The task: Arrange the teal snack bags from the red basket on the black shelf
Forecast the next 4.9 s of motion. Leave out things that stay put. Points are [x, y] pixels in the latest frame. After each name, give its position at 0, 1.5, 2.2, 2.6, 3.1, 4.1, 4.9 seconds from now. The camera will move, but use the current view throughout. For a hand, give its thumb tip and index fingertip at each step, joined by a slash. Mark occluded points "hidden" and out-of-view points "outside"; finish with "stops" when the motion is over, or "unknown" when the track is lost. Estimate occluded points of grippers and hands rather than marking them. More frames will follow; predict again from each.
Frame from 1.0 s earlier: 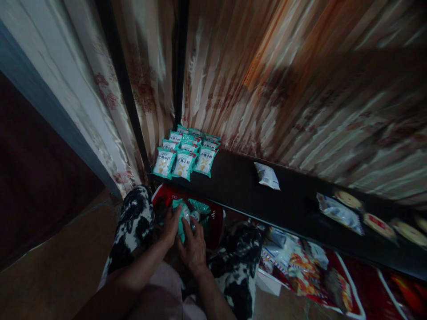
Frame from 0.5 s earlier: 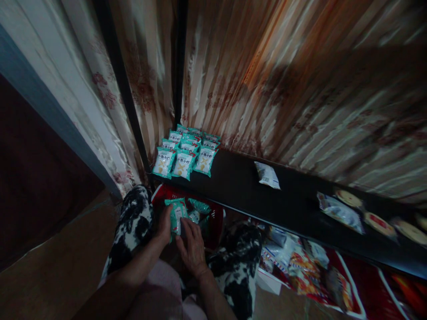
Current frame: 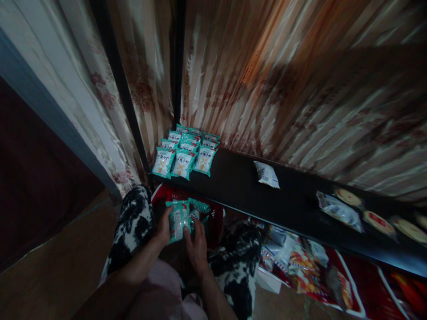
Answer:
teal snack bag: [178, 220] [180, 220] [182, 220] [186, 218] [188, 220] [194, 216] [194, 212]
right hand: [188, 228]/[190, 217] [191, 229]/[190, 215] [190, 228]/[191, 215] [191, 228]/[192, 218] [190, 225]/[193, 215] [192, 223]/[196, 214] [195, 222]/[197, 213]

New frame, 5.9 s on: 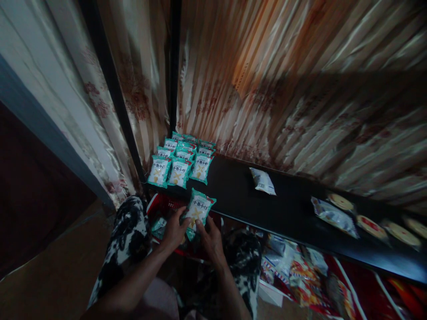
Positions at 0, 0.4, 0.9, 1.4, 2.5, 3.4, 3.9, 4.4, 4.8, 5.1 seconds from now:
teal snack bag: [199, 210] [203, 201] [204, 192] [205, 186] [205, 177] [203, 177] stops
left hand: [188, 218]/[186, 207] [192, 209]/[190, 199] [194, 201]/[191, 191] [196, 202]/[194, 189] [197, 201]/[199, 187] [196, 201]/[199, 189] [195, 201]/[198, 186] [195, 201]/[198, 186] [194, 203]/[198, 189] [193, 208]/[197, 198]
right hand: [198, 221]/[199, 212] [202, 211]/[203, 205] [204, 200]/[204, 196] [205, 193]/[206, 189] [205, 184]/[208, 181] [202, 183]/[205, 179] [203, 184]/[214, 176] [203, 184]/[213, 175] [203, 185]/[211, 177] [206, 190]/[211, 183]

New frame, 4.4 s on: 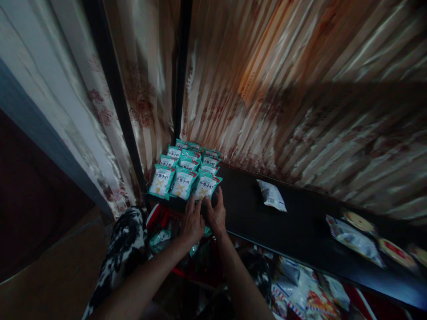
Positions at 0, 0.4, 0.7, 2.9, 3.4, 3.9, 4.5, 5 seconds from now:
teal snack bag: hidden hidden hidden [184, 241] [180, 249] [183, 260] [181, 265] [184, 261]
left hand: [198, 216]/[201, 200] [198, 218]/[202, 202] [196, 223]/[201, 213] [180, 244]/[181, 234] [178, 240]/[179, 234] [178, 246]/[180, 242] [184, 256]/[178, 244] [183, 257]/[179, 243]
right hand: [208, 197]/[218, 188] [208, 198]/[216, 189] [211, 205]/[216, 196] [190, 241]/[190, 240] [194, 239]/[194, 233] [195, 240]/[193, 239] [190, 244]/[192, 240] [200, 240]/[196, 242]

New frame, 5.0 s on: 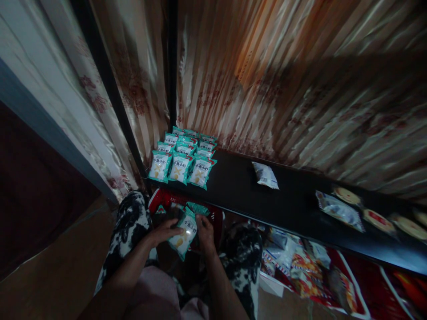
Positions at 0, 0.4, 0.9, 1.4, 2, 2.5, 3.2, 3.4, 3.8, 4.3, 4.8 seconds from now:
teal snack bag: [184, 234] [180, 234] [179, 234] [179, 234] [180, 234] [180, 227] [175, 220] [176, 221] stops
left hand: [183, 230]/[179, 221] [182, 225]/[178, 221] [181, 223]/[178, 220] [181, 221]/[175, 218] [181, 220]/[181, 220] [178, 216]/[175, 213] [172, 211]/[171, 211] [172, 211]/[171, 212] [172, 213]/[172, 213] [173, 214]/[173, 213] [172, 214]/[165, 211]
right hand: [198, 216]/[194, 219] [193, 218]/[191, 220] [194, 217]/[191, 219] [195, 216]/[191, 219] [195, 217]/[192, 222] [194, 218]/[189, 220] [182, 229]/[182, 221] [180, 230]/[184, 221] [182, 231]/[187, 220] stops

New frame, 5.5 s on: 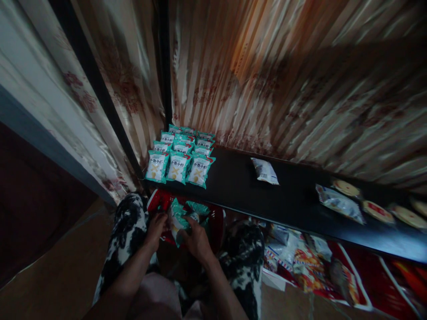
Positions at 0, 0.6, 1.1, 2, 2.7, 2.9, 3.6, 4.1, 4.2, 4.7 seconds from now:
left hand: [170, 214]/[168, 214] [168, 212]/[171, 213] [171, 212]/[173, 211] [168, 211]/[173, 214] [168, 211]/[174, 210] [169, 211]/[174, 209] [172, 214]/[178, 213] stops
right hand: [183, 232]/[180, 217] [180, 236]/[171, 221] [176, 243]/[167, 230] [179, 243]/[173, 235] [184, 239]/[183, 233] [184, 239]/[183, 234] [185, 238]/[184, 226] [187, 237]/[184, 228] stops

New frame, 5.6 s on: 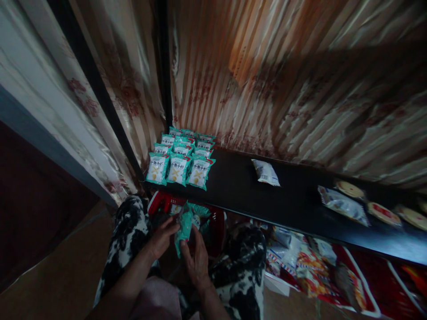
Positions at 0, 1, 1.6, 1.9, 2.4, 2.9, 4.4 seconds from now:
teal snack bag: [184, 228] [220, 209] [234, 187] [236, 177] [236, 167] [232, 156] [223, 148]
left hand: [180, 225]/[182, 215] [214, 209]/[209, 202] [226, 187]/[222, 184] [229, 184]/[223, 176] [228, 182]/[226, 170] [228, 173]/[225, 162] [224, 155]/[222, 153]
right hand: [185, 242]/[192, 226] [225, 220]/[223, 211] [236, 193]/[233, 190] [237, 183]/[236, 183] [237, 171]/[236, 174] [234, 161]/[235, 161] [226, 155]/[229, 148]

